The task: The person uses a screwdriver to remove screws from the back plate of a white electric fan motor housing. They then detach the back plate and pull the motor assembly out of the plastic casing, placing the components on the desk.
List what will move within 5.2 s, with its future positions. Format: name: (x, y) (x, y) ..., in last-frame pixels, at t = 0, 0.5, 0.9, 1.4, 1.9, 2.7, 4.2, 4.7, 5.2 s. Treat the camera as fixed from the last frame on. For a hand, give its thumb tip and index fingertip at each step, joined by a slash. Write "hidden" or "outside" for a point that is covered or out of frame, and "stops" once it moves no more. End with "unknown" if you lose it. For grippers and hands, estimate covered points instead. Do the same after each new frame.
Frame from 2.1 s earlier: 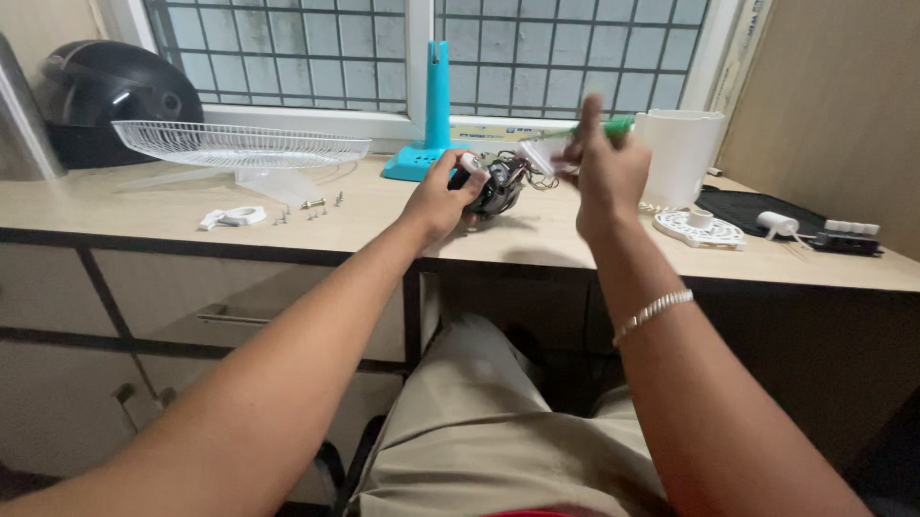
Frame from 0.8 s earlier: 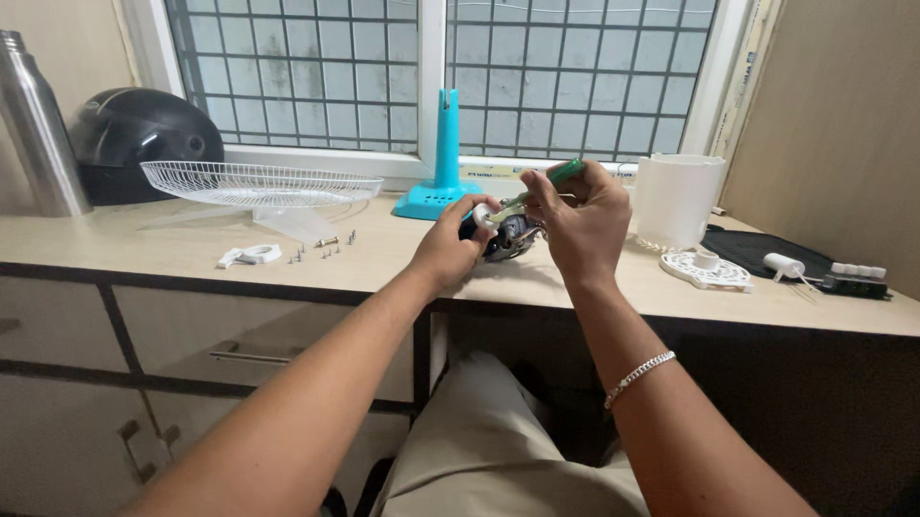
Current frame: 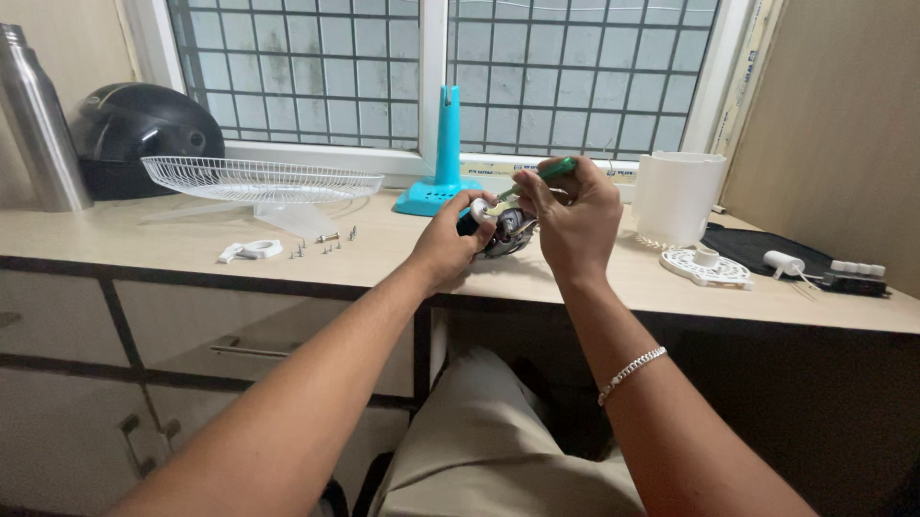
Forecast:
right hand: (524, 172)/(534, 173) (519, 174)/(528, 179) (518, 174)/(530, 179) (514, 171)/(528, 182) (516, 169)/(531, 181) (514, 174)/(545, 132) (520, 165)/(529, 134) (519, 166)/(527, 145) (521, 163)/(527, 142)

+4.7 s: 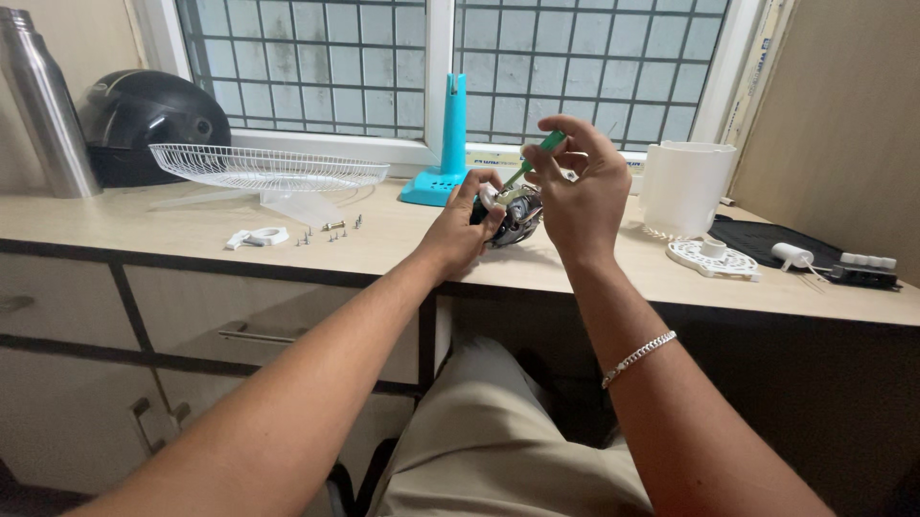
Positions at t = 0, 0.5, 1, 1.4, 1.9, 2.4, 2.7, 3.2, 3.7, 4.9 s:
green-handled screwdriver: (535, 158) (536, 159) (538, 158) (538, 157) (538, 161) (552, 156) (555, 203) (526, 199) (524, 187) (523, 194)
fan motor assembly with wires: (512, 217) (510, 218) (511, 218) (510, 217) (510, 217) (511, 216) (510, 215) (498, 221) stops
left hand: (507, 210)/(501, 185) (506, 198)/(502, 192) (506, 196)/(500, 193) (507, 196)/(501, 193) (508, 194)/(501, 194) (507, 198)/(502, 191) (506, 199)/(499, 195) (500, 190)/(502, 186) (486, 188)/(493, 186) (483, 185)/(494, 181)
right hand: (528, 150)/(537, 129) (530, 147)/(536, 125) (541, 147)/(550, 113) (538, 151)/(545, 114) (540, 153)/(532, 134) (552, 138)/(565, 108) (546, 166)/(535, 161) (514, 207)/(486, 181) (510, 196)/(483, 181) (499, 191)/(491, 179)

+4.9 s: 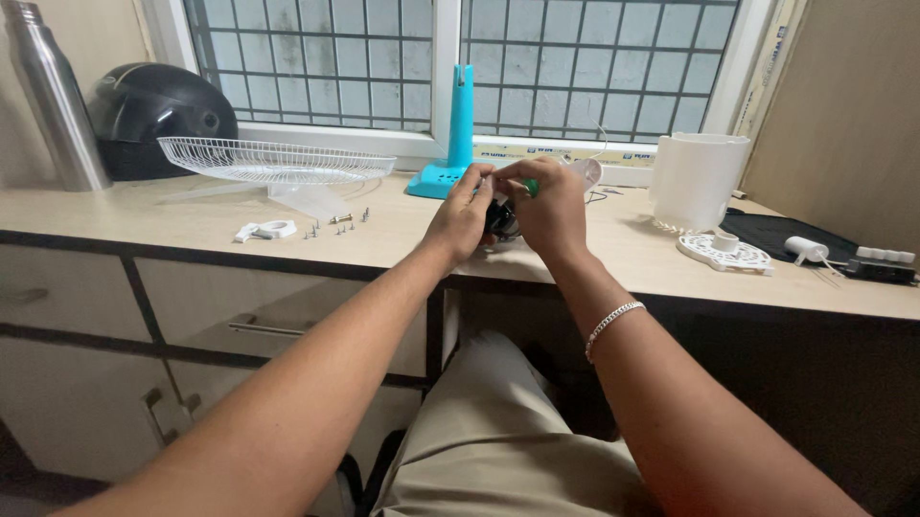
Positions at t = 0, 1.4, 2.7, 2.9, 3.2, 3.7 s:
green-handled screwdriver: (530, 187) (714, 229) (699, 232) (734, 222) (701, 211) (581, 219)
metal link arm: hidden (683, 235) (670, 264) stops
left hand: (490, 177)/(501, 173) (486, 180)/(496, 184) (486, 179)/(495, 184) (486, 179)/(493, 183) (487, 177)/(495, 181) (503, 200)/(479, 171)
right hand: (506, 183)/(498, 171) (681, 191)/(683, 188) (685, 243)/(683, 222) (702, 228)/(717, 222) (691, 187)/(682, 194) (601, 178)/(590, 213)

